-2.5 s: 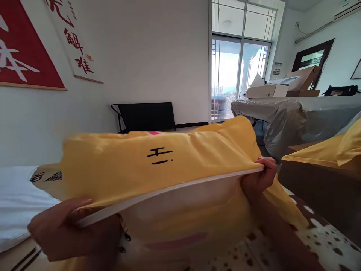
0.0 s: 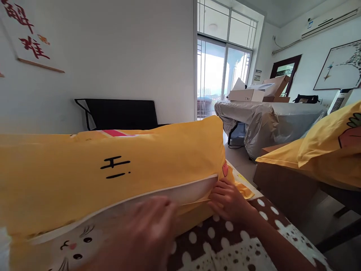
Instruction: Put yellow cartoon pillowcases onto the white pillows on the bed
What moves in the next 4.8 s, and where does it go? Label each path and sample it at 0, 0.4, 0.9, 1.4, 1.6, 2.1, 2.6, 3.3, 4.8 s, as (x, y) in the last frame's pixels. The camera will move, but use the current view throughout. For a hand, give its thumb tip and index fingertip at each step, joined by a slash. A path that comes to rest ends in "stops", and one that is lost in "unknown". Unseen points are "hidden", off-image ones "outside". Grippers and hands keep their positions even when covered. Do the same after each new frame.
pillow in yellow bunny pillowcase: (121, 192) (123, 191) (128, 190) (128, 190) (128, 190) (129, 189) (131, 190) (131, 191) (131, 193)
left hand: (175, 225)/(186, 224) (206, 205)/(210, 205) (211, 215)/(217, 197) (211, 210)/(219, 200) (211, 211)/(217, 208) (216, 195)/(222, 188) (220, 190)/(221, 190) (218, 191)/(219, 192) (214, 196)/(217, 205)
right hand: (210, 201)/(214, 206) (219, 190)/(215, 195) (219, 183)/(222, 187) (221, 184)/(225, 190) (221, 187)/(224, 191) (223, 190)/(227, 192) (222, 190)/(226, 193) (222, 191)/(227, 194) (228, 185)/(230, 194)

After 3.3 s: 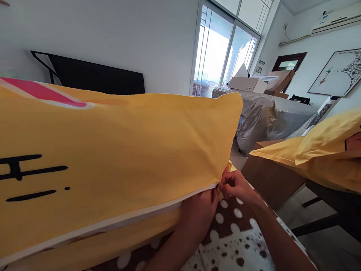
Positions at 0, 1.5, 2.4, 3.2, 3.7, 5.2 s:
pillow in yellow bunny pillowcase: (96, 184) (94, 190) (83, 196) (70, 203) (49, 209) (84, 199)
left hand: (213, 188)/(213, 188) (210, 197)/(214, 208) (192, 199)/(196, 205) (181, 205)/(187, 211) (163, 212)/(171, 217) (79, 216)/(88, 215)
right hand: (218, 189)/(223, 193) (226, 183)/(227, 193) (215, 191)/(204, 190) (204, 208)/(197, 205) (201, 204)/(188, 201) (126, 199)/(122, 201)

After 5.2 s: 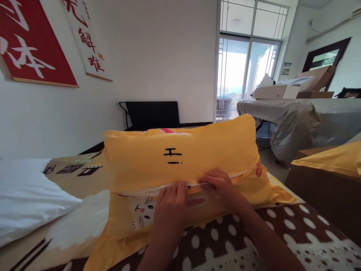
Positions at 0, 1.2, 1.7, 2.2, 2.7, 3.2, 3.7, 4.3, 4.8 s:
pillow in yellow bunny pillowcase: (183, 181) (185, 178) (184, 181) (182, 183) (186, 182) (189, 181) stops
left hand: (184, 189)/(186, 190) (147, 191)/(149, 200) (122, 212)/(138, 207) (121, 213)/(135, 216) (131, 199)/(132, 212) (122, 199)/(124, 208) (125, 203)/(120, 212) (125, 199)/(122, 209) (123, 202)/(121, 207)
right hand: (202, 183)/(199, 185) (205, 183)/(201, 186) (203, 186)/(198, 189) (144, 205)/(140, 208) (144, 204)/(144, 207) (145, 204)/(145, 209) (147, 204)/(146, 208) (145, 207)/(147, 210) (147, 211)/(132, 204)

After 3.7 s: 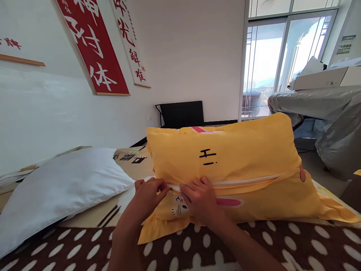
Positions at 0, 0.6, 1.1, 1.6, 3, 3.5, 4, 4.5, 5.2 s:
left hand: (169, 186)/(165, 193) (168, 184)/(166, 191) (168, 186)/(166, 190) (169, 184)/(165, 191) (170, 192)/(170, 197) (169, 190)/(173, 192) (165, 192)/(170, 194) (162, 194)/(170, 194) (169, 195)/(177, 193)
right hand: (184, 190)/(184, 194) (183, 192)/(185, 196) (185, 196)/(173, 188) (190, 201)/(178, 198) (187, 202)/(177, 199) (188, 202)/(178, 199) (189, 202)/(180, 200) (189, 201)/(179, 198) (191, 200)/(180, 193)

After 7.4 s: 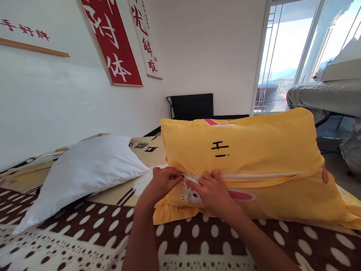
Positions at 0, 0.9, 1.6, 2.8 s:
pillow in yellow bunny pillowcase: (237, 169) (238, 169) (237, 169) (226, 185)
left hand: (183, 177)/(181, 182) (180, 173)/(179, 179) (170, 178)/(175, 171) unknown
right hand: (200, 190)/(188, 182) (199, 189)/(191, 180) (199, 192)/(188, 182) outside/(352, 125)

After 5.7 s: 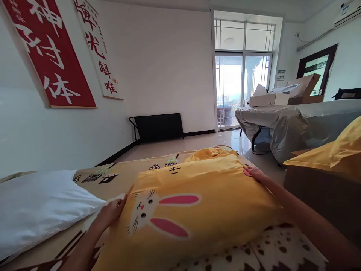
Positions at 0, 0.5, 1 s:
pillow in yellow bunny pillowcase: (195, 207) (195, 199) (202, 206)
left hand: (128, 193)/(125, 204) (137, 213)/(135, 226) unknown

